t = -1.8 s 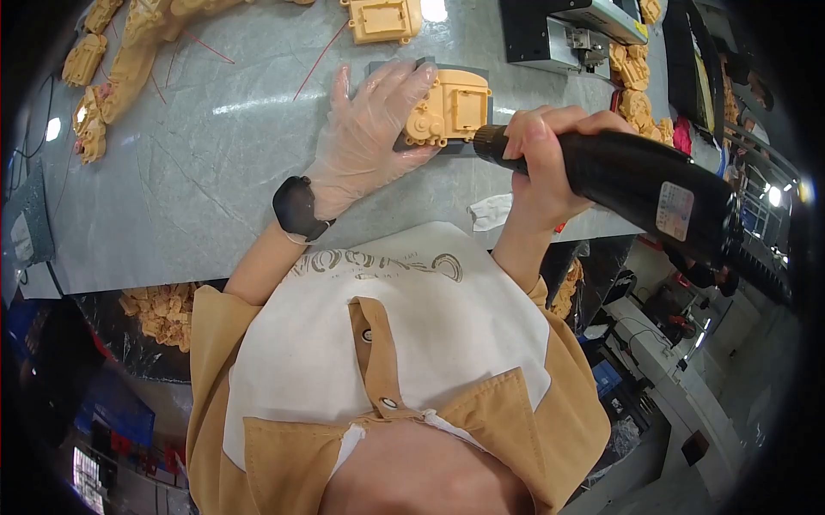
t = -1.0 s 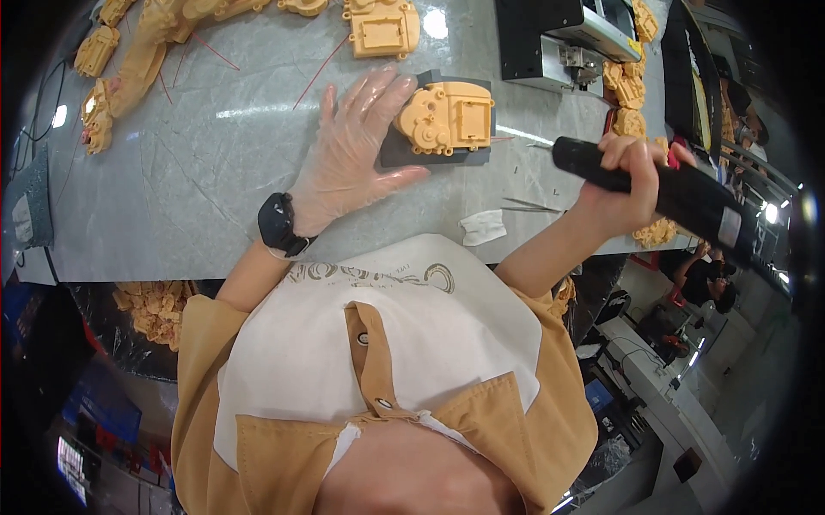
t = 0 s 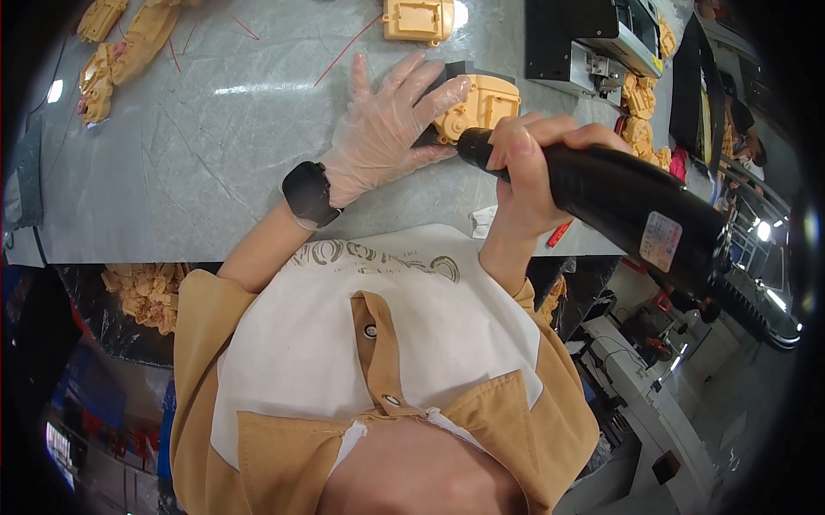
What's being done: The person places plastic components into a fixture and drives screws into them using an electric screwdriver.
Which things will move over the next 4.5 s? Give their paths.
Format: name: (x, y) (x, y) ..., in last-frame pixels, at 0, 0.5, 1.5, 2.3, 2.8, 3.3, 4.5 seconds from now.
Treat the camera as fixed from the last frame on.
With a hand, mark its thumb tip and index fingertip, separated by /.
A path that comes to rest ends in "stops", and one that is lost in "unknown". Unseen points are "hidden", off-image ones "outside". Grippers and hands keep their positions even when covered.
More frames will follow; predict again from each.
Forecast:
black electric screwdriver: (599, 193) (702, 134) (632, 113) (623, 92) (657, 239) (644, 209) (634, 253)
orange plastic housing: (476, 108) (473, 112) (469, 112) (472, 113) (482, 106) (184, 153) hidden
orange plastic housing: (418, 17) (418, 17) (418, 17) (418, 17) (418, 17) (418, 17) (473, 118)
left hand: (437, 152)/(465, 87) (438, 153)/(460, 87) (448, 155)/(447, 72) (453, 158)/(455, 79) (479, 101)/(475, 61) (171, 169)/(193, 135) (473, 107)/(489, 70)
right hand: (518, 131)/(584, 131) (690, 91)/(713, 106) (567, 56)/(624, 48) (550, 39)/(602, 36) (674, 224)/(703, 209) (665, 195)/(680, 177) (646, 239)/(661, 229)

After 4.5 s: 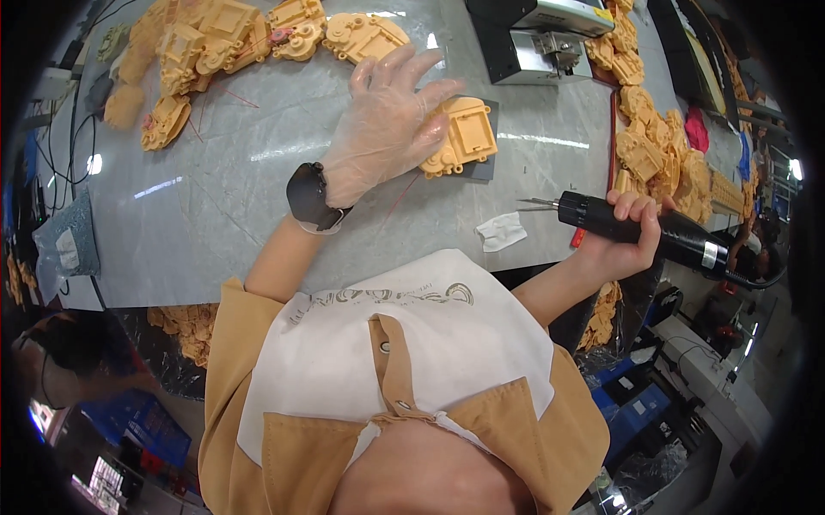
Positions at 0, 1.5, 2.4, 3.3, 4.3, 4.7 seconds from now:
black electric screwdriver: (644, 229) (654, 148) (590, 171) (653, 104) (571, 169) (544, 151)
orange plastic housing: (454, 136) (419, 147) (456, 143) (448, 134) stops
left hand: (441, 126)/(444, 88) (409, 196)/(397, 121) (440, 186)/(436, 120) (437, 175)/(417, 102) (439, 179)/(424, 110) (435, 179)/(423, 111)
right hand: (653, 209)/(670, 194) (626, 111)/(657, 100) (504, 133)/(556, 123) (614, 64)/(649, 64) (499, 136)/(564, 102) (439, 126)/(486, 109)

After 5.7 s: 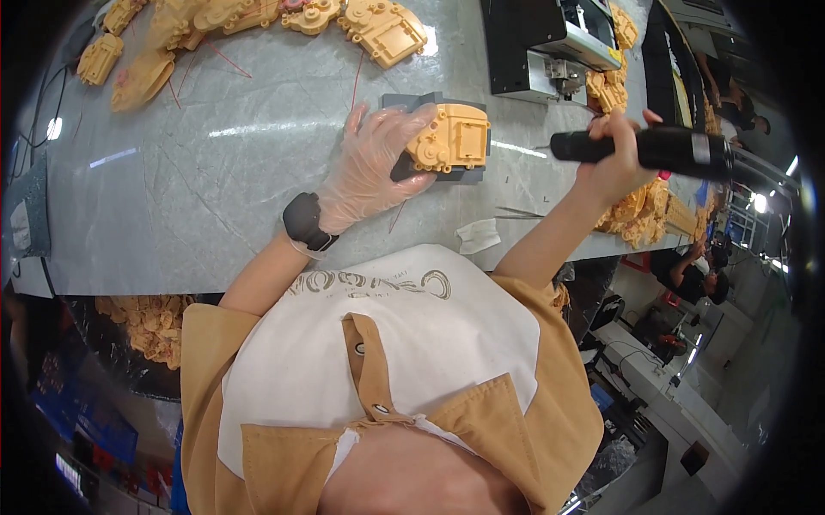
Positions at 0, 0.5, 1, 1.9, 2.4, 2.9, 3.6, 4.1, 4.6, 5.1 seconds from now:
black electric screwdriver: (644, 148) (590, 119) (570, 75) (555, 100) (650, 228) (612, 204) (618, 241) (614, 242) (663, 144) (665, 151)
orange plastic housing: (384, 30) (384, 30) (384, 30) (384, 30) (384, 30) (384, 30) (454, 125) (444, 135) (454, 145) (443, 152)
left hand: (423, 176)/(430, 113) (430, 178)/(421, 105) (433, 178)/(422, 108) (433, 171)/(427, 111) (436, 152)/(448, 81) (135, 358)/(142, 338) (450, 169)/(493, 100) (423, 171)/(482, 116) (439, 181)/(487, 116) (422, 185)/(471, 130)
right hand: (615, 111)/(645, 109) (524, 69)/(575, 62) (488, 42)/(526, 41) (502, 61)/(556, 43) (688, 219)/(696, 212) (640, 194)/(637, 177) (640, 235)/(642, 216) (634, 232)/(638, 215) (660, 107)/(683, 113) (667, 120)/(684, 124)

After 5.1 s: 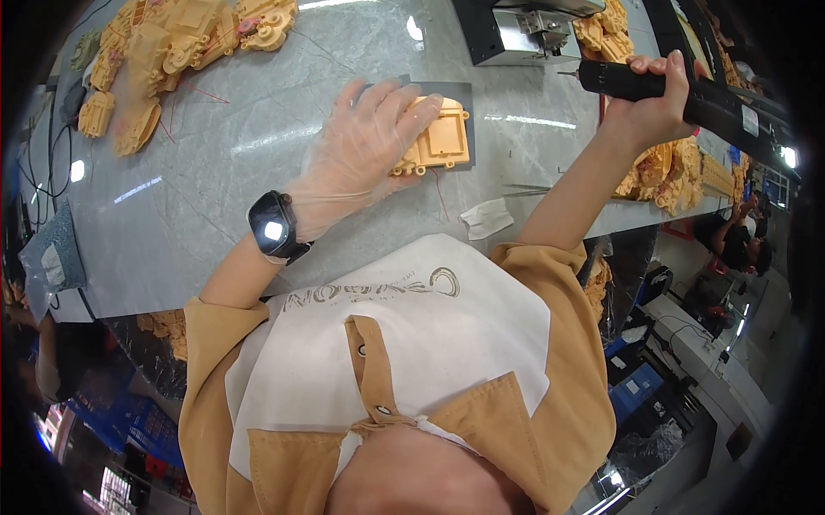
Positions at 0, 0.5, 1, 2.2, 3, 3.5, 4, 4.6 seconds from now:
black electric screwdriver: (677, 97) (674, 92) (670, 57) (612, 142) (577, 141) (599, 144) (646, 116) (665, 67)
orange plastic housing: (425, 135) (433, 118) (443, 123) (424, 114) (431, 114) (422, 118) stops
left hand: (413, 172)/(446, 107) (406, 159)/(450, 87) (430, 160)/(475, 101) (411, 158)/(404, 87) (419, 164)/(406, 88) (415, 156)/(399, 82) (414, 160)/(403, 87) (409, 159)/(403, 89)
right hand: (670, 57)/(692, 61) (665, 55)/(688, 60) (652, 20)/(681, 28) (552, 103)/(598, 68) (494, 97)/(550, 75) (553, 89)/(602, 74) (609, 58)/(645, 58) (627, 22)/(661, 30)

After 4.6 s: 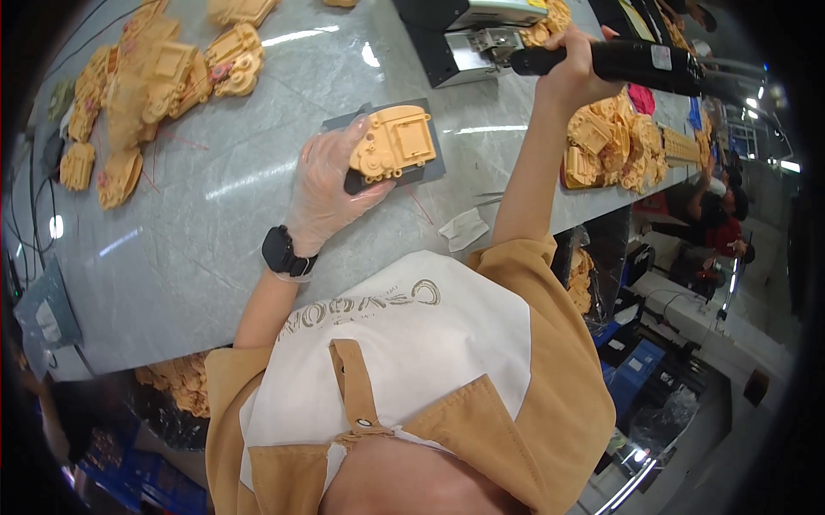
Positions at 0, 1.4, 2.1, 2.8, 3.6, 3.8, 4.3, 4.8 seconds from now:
black electric screwdriver: (608, 61) (532, 146) (349, 115) (522, 164) (459, 157) (457, 142) (469, 180) (489, 171)
orange plastic housing: (392, 142) (391, 144) (384, 131) (406, 134) (405, 133) (402, 126) (395, 141) (405, 145)
left hand: (384, 186)/(373, 122) (389, 188)/(370, 120) (359, 181)/(337, 145) (390, 180)/(380, 118) (391, 183)/(380, 118) (390, 173)/(378, 111) (388, 179)/(377, 129) (402, 198)/(390, 134)
right hand: (569, 27)/(601, 26) (429, 134)/(475, 75) (328, 156)/(357, 92) (404, 149)/(447, 109) (391, 157)/(437, 114) (390, 145)/(438, 102) (399, 171)/(451, 133) (419, 159)/(456, 105)

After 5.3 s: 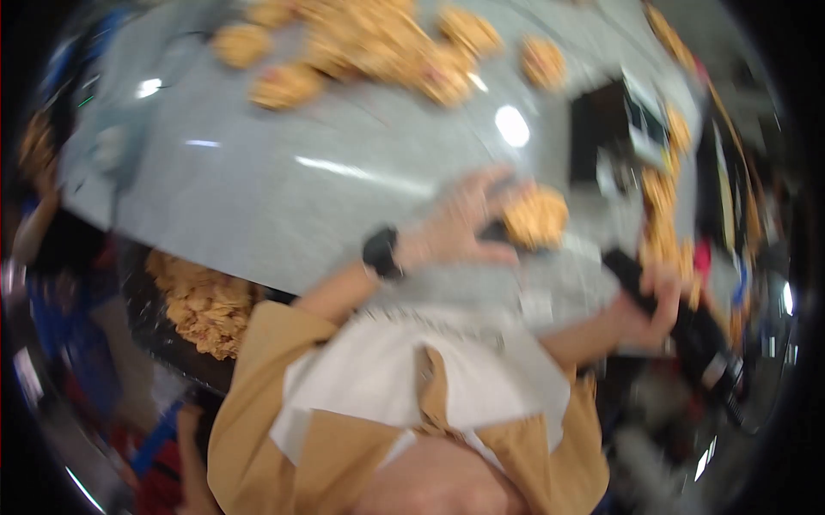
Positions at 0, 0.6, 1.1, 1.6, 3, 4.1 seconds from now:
black electric screwdriver: (675, 322) (659, 262) (658, 264) hidden (603, 298) (584, 250)
right hand: (673, 293)/(684, 283) (661, 245)/(667, 241) (660, 247)/(667, 246) (660, 236)/(654, 228) (591, 281)/(617, 262) (610, 237)/(606, 238)

